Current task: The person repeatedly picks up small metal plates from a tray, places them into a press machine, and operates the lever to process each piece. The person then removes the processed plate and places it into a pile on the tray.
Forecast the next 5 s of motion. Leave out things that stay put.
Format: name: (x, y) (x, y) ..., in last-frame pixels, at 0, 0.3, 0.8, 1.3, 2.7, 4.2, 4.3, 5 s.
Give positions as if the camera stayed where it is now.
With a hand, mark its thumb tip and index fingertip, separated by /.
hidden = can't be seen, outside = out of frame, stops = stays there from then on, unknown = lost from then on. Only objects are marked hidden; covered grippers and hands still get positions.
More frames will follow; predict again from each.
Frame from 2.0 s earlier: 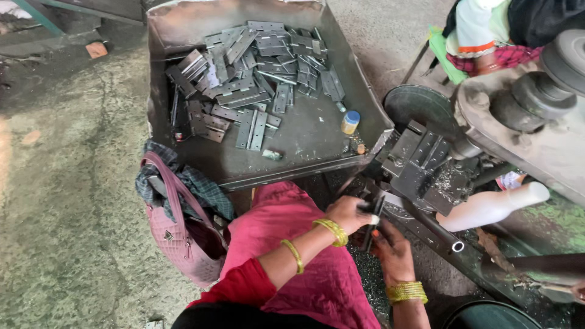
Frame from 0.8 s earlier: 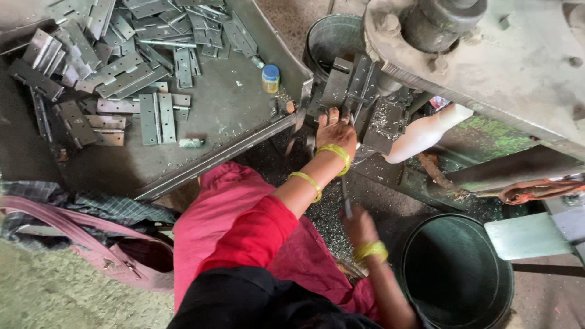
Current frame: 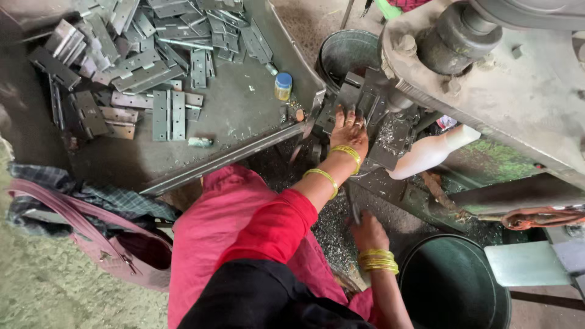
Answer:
steel press lever handle: (354, 207) (347, 210) (353, 209) (372, 207) (350, 212) (359, 214) stops
steel hinge plate: (367, 102) (367, 107) (371, 94) (369, 123) (368, 119) hidden hidden hidden
steel hinge plate: (168, 115) (168, 115) (168, 115) (168, 115) (168, 115) (168, 115) (168, 115) (266, 126)
left hand: (355, 140)/(360, 119) (358, 134)/(358, 121) (354, 138)/(362, 115) (357, 152)/(359, 132) (356, 143)/(360, 126) (340, 123)/(345, 109) (277, 116)/(280, 105) (262, 131)/(260, 124)
right hand: (343, 225)/(354, 226) (340, 221)/(351, 224) (342, 226)/(360, 222) (379, 203)/(404, 189) (341, 218)/(351, 222) (357, 222)/(373, 214) (382, 214)/(388, 204) (383, 201)/(389, 196)

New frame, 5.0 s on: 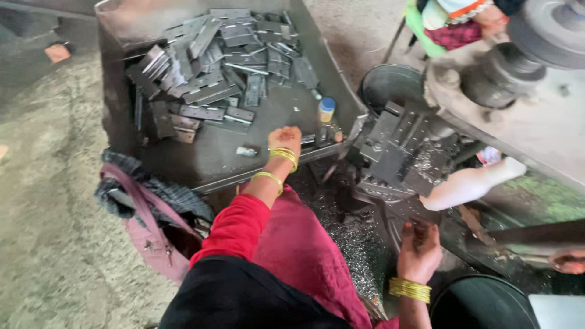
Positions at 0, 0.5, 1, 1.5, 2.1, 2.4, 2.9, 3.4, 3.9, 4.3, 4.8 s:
steel press lever handle: (394, 234) (388, 222) (373, 229) (377, 226) (380, 223) (376, 233) (382, 218) (397, 219) (381, 222) (377, 227) (371, 231)
steel hinge plate: (302, 140) (403, 154) (404, 132) (408, 127) (405, 127) (404, 129) (411, 130) (393, 163) (404, 140) (397, 145) (401, 137)
left hand: (297, 145)/(295, 139) (392, 165)/(388, 160) (389, 160)/(387, 140) (388, 161)/(391, 147) (388, 153)/(391, 135) (391, 151)/(391, 137) (388, 154)/(386, 145) (416, 167)/(419, 154) (392, 157)/(393, 149) (380, 162)/(381, 153) (382, 158)/(380, 149)
right hand: (408, 221)/(414, 218) (382, 228)/(398, 219) (366, 241)/(374, 244) (367, 234)/(378, 239) (368, 240)/(378, 243) (366, 243)/(377, 248) (387, 229)/(412, 219) (395, 217)/(413, 212) (372, 235)/(386, 234) (366, 241)/(375, 245) (369, 240)/(379, 245)

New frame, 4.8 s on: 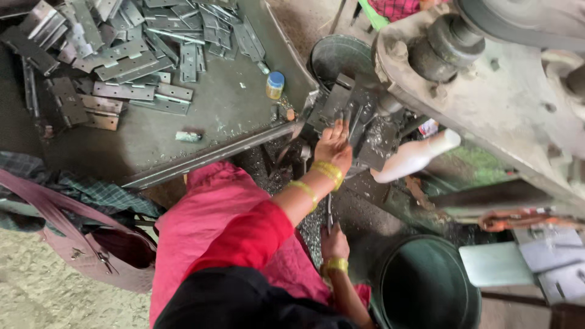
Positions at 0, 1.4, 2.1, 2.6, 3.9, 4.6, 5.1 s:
steel press lever handle: (329, 216) (340, 222) (342, 212) (363, 210) (347, 213) (339, 216) (331, 222)
steel hinge plate: (124, 91) (124, 91) (135, 104) (296, 149) (360, 120) (364, 111) (361, 121)
left hand: (337, 144)/(334, 135) (168, 101)/(172, 91) (165, 121)/(172, 104) (281, 151)/(277, 141) (350, 167)/(345, 152) (343, 154)/(342, 142) (353, 143)/(351, 127)
right hand: (328, 224)/(337, 228) (333, 234)/(342, 236) (338, 223)/(348, 220) (303, 186)/(308, 179) (341, 220)/(352, 207) (330, 234)/(341, 235) (330, 232)/(339, 233)

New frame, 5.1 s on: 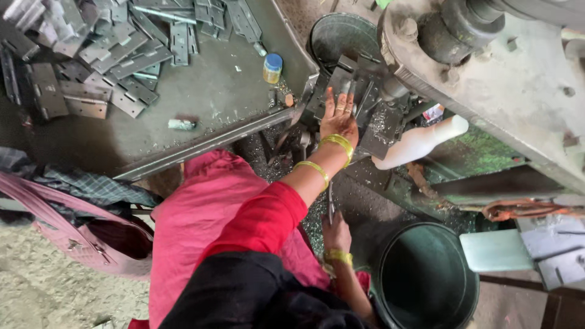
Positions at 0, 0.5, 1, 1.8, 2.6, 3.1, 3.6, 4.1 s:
steel press lever handle: (330, 206) (332, 207) (353, 193) (337, 204) (335, 207) (337, 205) (337, 206) (376, 199)
steel hinge plate: (362, 99) (366, 85) (367, 151) (362, 118) (362, 112) (362, 102) hidden hidden
left hand: (353, 123)/(352, 106) (354, 106)/(351, 90) (355, 146)/(361, 136) (347, 131)/(347, 115) (343, 129)/(347, 110) (347, 121)/(346, 102) (314, 124)/(313, 121) (172, 92)/(165, 77)
right hand: (328, 215)/(337, 216) (322, 216)/(329, 217) (366, 188)/(376, 179) (334, 209)/(344, 207) (328, 215)/(338, 217) (331, 217)/(341, 218) (333, 218)/(340, 220) (318, 241)/(300, 250)

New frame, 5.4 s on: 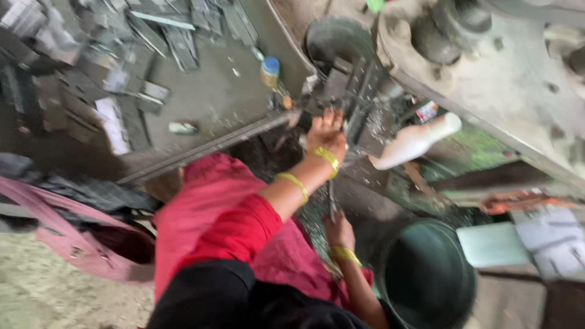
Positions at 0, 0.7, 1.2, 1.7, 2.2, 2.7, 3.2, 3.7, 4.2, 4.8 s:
steel press lever handle: (332, 201) (332, 211) (342, 204) (334, 208) (341, 192) (346, 197) (334, 206) (332, 210) (341, 201) (339, 200)
steel hinge plate: (356, 99) (357, 115) (361, 106) (366, 91) (345, 141) (363, 118) (359, 118) (357, 111) (358, 98) (364, 94)
left hand: (336, 140)/(337, 131) (341, 136)/(344, 117) (347, 126)/(347, 106) (350, 109)/(351, 88) (336, 163)/(336, 148) (347, 148)/(347, 133) (338, 138)/(338, 130) (342, 137)/(344, 121) (346, 118)/(341, 98) (357, 117)/(356, 97)
right hand: (328, 220)/(337, 222) (326, 219)/(337, 220) (330, 220)/(333, 219) (333, 217)/(342, 220) (342, 204)/(351, 199) (336, 205)/(350, 197) (328, 220)/(337, 221) (328, 218)/(338, 219) (330, 218)/(339, 219) (335, 213)/(343, 215)

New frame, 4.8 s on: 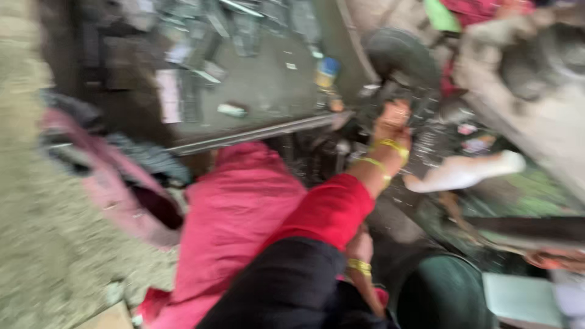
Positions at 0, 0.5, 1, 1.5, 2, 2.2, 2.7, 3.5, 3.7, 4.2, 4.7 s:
steel press lever handle: (359, 207) (358, 205) (361, 208) (369, 204) (367, 203) (357, 215) (362, 209) (349, 213) (352, 212) (355, 211) (374, 210)
steel hinge plate: (178, 96) (145, 85) (320, 123) (415, 111) (417, 101) (414, 116) (407, 116) (409, 114) (408, 112) (418, 103) (400, 152)
left hand: (396, 127)/(399, 106) (161, 110)/(143, 100) (305, 119)/(303, 106) (380, 153)/(378, 142) (381, 149)/(381, 138) (381, 148)/(384, 135) (377, 146)/(378, 132) (381, 136)/(384, 121) (381, 130)/(384, 115) (398, 126)/(398, 113) (370, 171)/(376, 158)
right hand: (351, 219)/(357, 222) (351, 218)/(361, 221) (353, 219)/(363, 221) (360, 212)/(375, 212) (352, 222)/(365, 222) (348, 223)/(359, 225) (353, 221)/(366, 221) (344, 220)/(357, 220) (344, 222)/(353, 225) (343, 222)/(351, 224) (391, 209)/(405, 207)

